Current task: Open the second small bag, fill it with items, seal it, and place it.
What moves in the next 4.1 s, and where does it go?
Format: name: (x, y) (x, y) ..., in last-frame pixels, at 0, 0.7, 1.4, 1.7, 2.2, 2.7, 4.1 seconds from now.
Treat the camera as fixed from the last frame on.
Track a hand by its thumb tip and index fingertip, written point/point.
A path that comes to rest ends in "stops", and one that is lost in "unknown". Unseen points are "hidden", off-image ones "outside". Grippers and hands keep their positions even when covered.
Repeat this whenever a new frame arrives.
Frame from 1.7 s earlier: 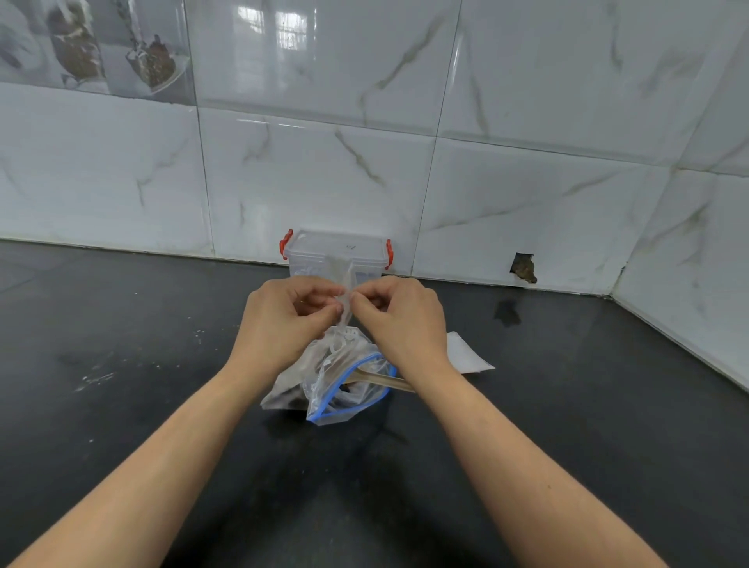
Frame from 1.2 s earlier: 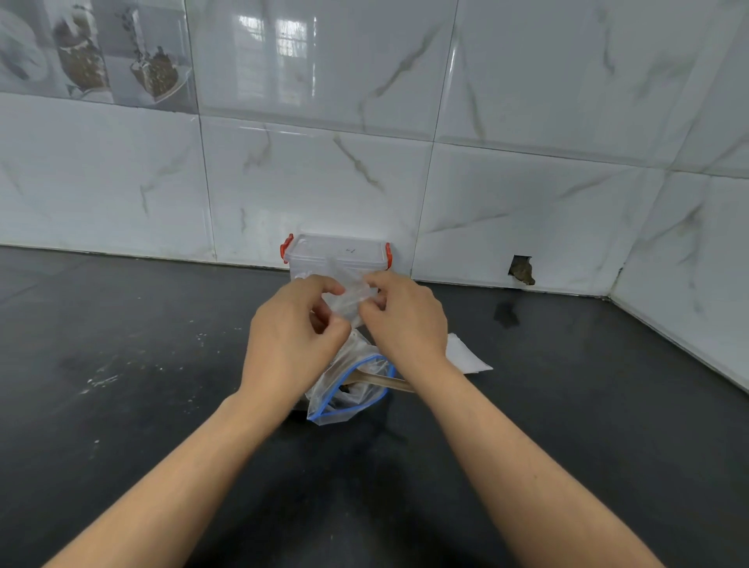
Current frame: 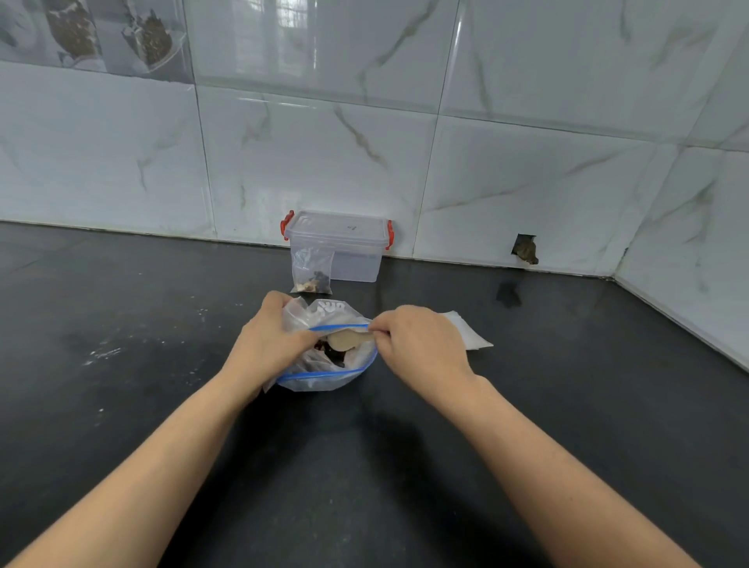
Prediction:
small clear zip bag: (295, 314) (303, 314) (302, 318) (301, 312) (318, 301) (308, 320) (304, 319)
large blue-zipper bag of nut mix: (324, 348) (328, 350) (329, 355) (331, 356) (340, 358) (332, 360) (329, 359)
wooden spoon: (363, 338) (369, 343) (373, 349) (390, 343) (336, 295) (393, 320) (383, 358)
left hand: (313, 332)/(301, 308) (326, 340)/(321, 329) (334, 339)/(319, 305) (342, 332)/(316, 278) (359, 334)/(336, 281) (343, 356)/(318, 306) (327, 357)/(324, 310)
right hand: (384, 323)/(373, 332) (388, 325)/(380, 338) (400, 327)/(398, 339) (414, 322)/(405, 338) (345, 273)/(350, 284) (419, 293)/(425, 303) (406, 341)/(395, 350)

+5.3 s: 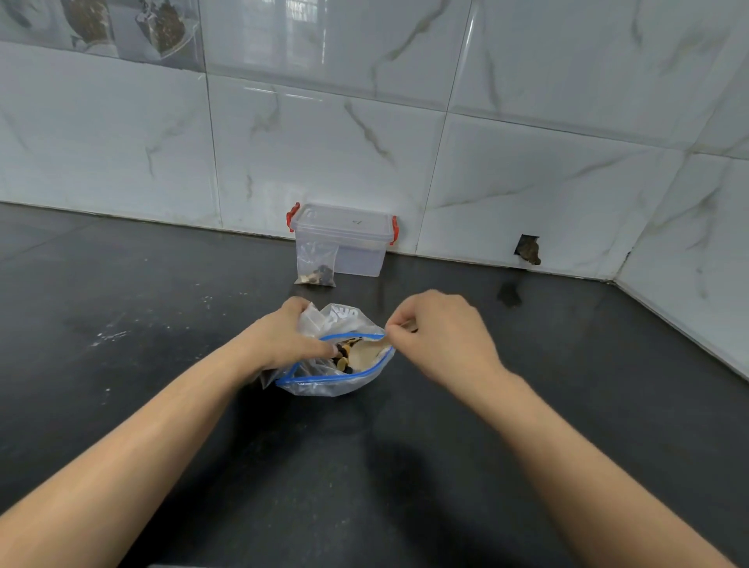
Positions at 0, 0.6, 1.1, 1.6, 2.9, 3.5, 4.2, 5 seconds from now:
small clear zip bag: (310, 320) (311, 314) (304, 315) (314, 305) (336, 261) (339, 286) (353, 296) (355, 310)
large blue-zipper bag of nut mix: (331, 353) (334, 349) (329, 352) (335, 358) (330, 368) stops
wooden spoon: (377, 348) (368, 361) (384, 350) (356, 293) (378, 374) stops
left hand: (338, 350)/(313, 304) (333, 353)/(331, 324) (326, 350)/(319, 298) (352, 335)/(336, 272) (357, 238)/(355, 241) (328, 256)/(335, 253) (341, 267)/(346, 270) (338, 275)/(346, 279)
right hand: (399, 321)/(390, 331) (386, 355)/(394, 363) (406, 338)/(399, 351) (372, 275)/(380, 287) (367, 228)/(360, 237) (370, 260)/(367, 261) (372, 274)/(366, 274) (355, 280)/(352, 281)

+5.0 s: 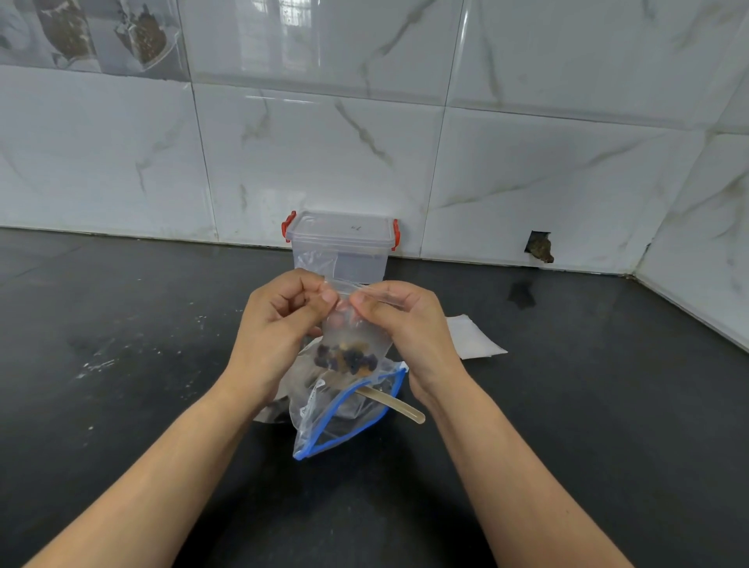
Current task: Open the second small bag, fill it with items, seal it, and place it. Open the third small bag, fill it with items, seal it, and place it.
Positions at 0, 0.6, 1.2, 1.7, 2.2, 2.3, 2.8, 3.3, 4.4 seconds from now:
small clear zip bag: (351, 331) (349, 313) (354, 270) (354, 272) stops
small clear zip bag: (472, 338) (472, 338) (472, 338) (472, 338) (472, 338) (472, 338) (440, 330) (445, 334) (384, 290)
left hand: (332, 292)/(339, 298) (323, 272)/(333, 281) (338, 263)/(337, 255) (335, 275)/(331, 260) (340, 276)/(348, 274) (330, 271)/(340, 269) (329, 285)/(342, 288) (324, 298)/(336, 298) (356, 312)/(353, 298)
right hand: (350, 297)/(347, 298) (355, 320)/(361, 302) (370, 269)/(369, 270) (371, 276)/(371, 275) (415, 315)/(402, 309) (426, 330)/(423, 326) (459, 351)/(454, 355) (468, 336)/(459, 345) (364, 313)/(364, 309)

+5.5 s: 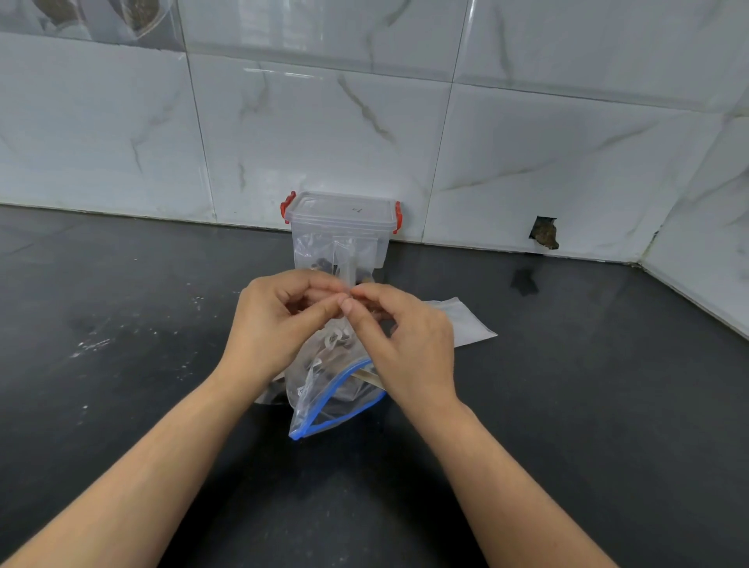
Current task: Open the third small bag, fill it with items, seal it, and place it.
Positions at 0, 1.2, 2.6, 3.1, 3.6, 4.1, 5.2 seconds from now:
small clear zip bag: (345, 269) (370, 290) (332, 338) (297, 299) (308, 293) (327, 296) (316, 296)
large blue-zipper bag of nut mix: (328, 381) (328, 381) (321, 379) (319, 353) (327, 345) (334, 356) (326, 362)
wooden spoon: (369, 378) (369, 378) (368, 366) (358, 339) (371, 340) (378, 357) (399, 354)
left hand: (349, 297)/(352, 286) (355, 312)/(371, 282) (352, 376)/(325, 315) (318, 322)/(307, 289) (326, 331)/(326, 313) (341, 330)/(340, 325) (334, 334)/(324, 276)
right hand: (344, 296)/(343, 288) (355, 301)/(369, 258) (364, 354)/(373, 356) (381, 341)/(382, 354) (392, 335)/(380, 338) (407, 349)/(384, 356) (441, 336)/(413, 352)

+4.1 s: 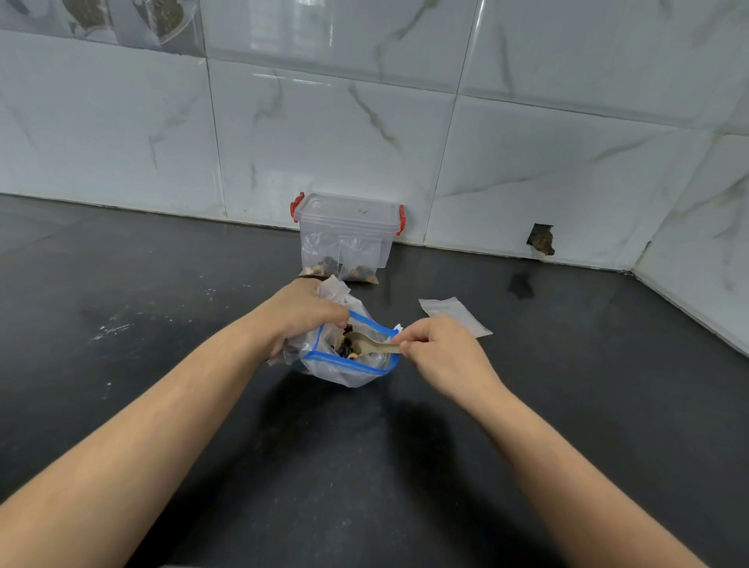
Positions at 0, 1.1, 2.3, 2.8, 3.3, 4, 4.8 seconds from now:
small clear zip bag: (332, 292) (319, 292) (315, 305) (321, 308) (327, 311) (328, 310) (314, 310)
large blue-zipper bag of nut mix: (339, 345) (332, 351) (322, 352) (326, 357) stops
wooden spoon: (380, 348) (400, 345) (390, 325) (378, 342) (369, 357) (377, 362) (409, 348)
left hand: (347, 322)/(346, 317) (341, 325)/(332, 271) (334, 331)/(327, 294) (339, 337)/(336, 323) (344, 344)/(347, 327) (354, 349)/(350, 326) (342, 347)/(341, 305)
right hand: (407, 340)/(386, 347) (440, 328)/(414, 342) (418, 293)/(404, 304) (422, 377)/(418, 364) (392, 334)/(384, 347) (398, 351)/(386, 359) (444, 335)/(431, 347)

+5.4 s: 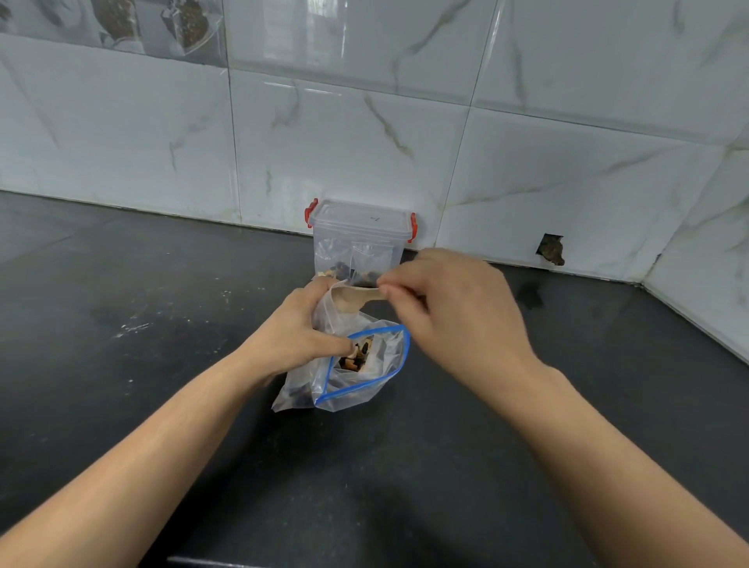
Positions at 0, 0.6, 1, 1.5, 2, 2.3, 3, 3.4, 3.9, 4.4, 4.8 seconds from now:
small clear zip bag: (331, 309) (330, 313) (338, 311) (333, 315) (335, 311) (325, 302) (303, 277) (370, 289) (374, 288) (376, 292) (382, 301)
wooden spoon: (369, 295) (384, 353) (387, 370) (415, 362) (387, 296) (385, 277) (390, 370) (396, 373) stops
left hand: (357, 341)/(358, 289) (353, 343)/(348, 325) (355, 348)/(355, 331) (357, 340)/(353, 316) (364, 343)/(358, 303) (360, 322)/(353, 282) (321, 253)/(327, 259) (377, 260)/(384, 253) (365, 255)/(372, 258) (358, 257)/(366, 258) (368, 266)/(373, 266)
right hand: (384, 279)/(380, 291) (401, 333)/(399, 344) (409, 367)/(408, 382) (441, 352)/(429, 365) (409, 286)/(418, 294) (420, 255)/(421, 267) (405, 335)/(407, 340) (410, 254)/(398, 260) (405, 253)/(402, 262) (415, 266)/(405, 270) (379, 261)/(378, 252)

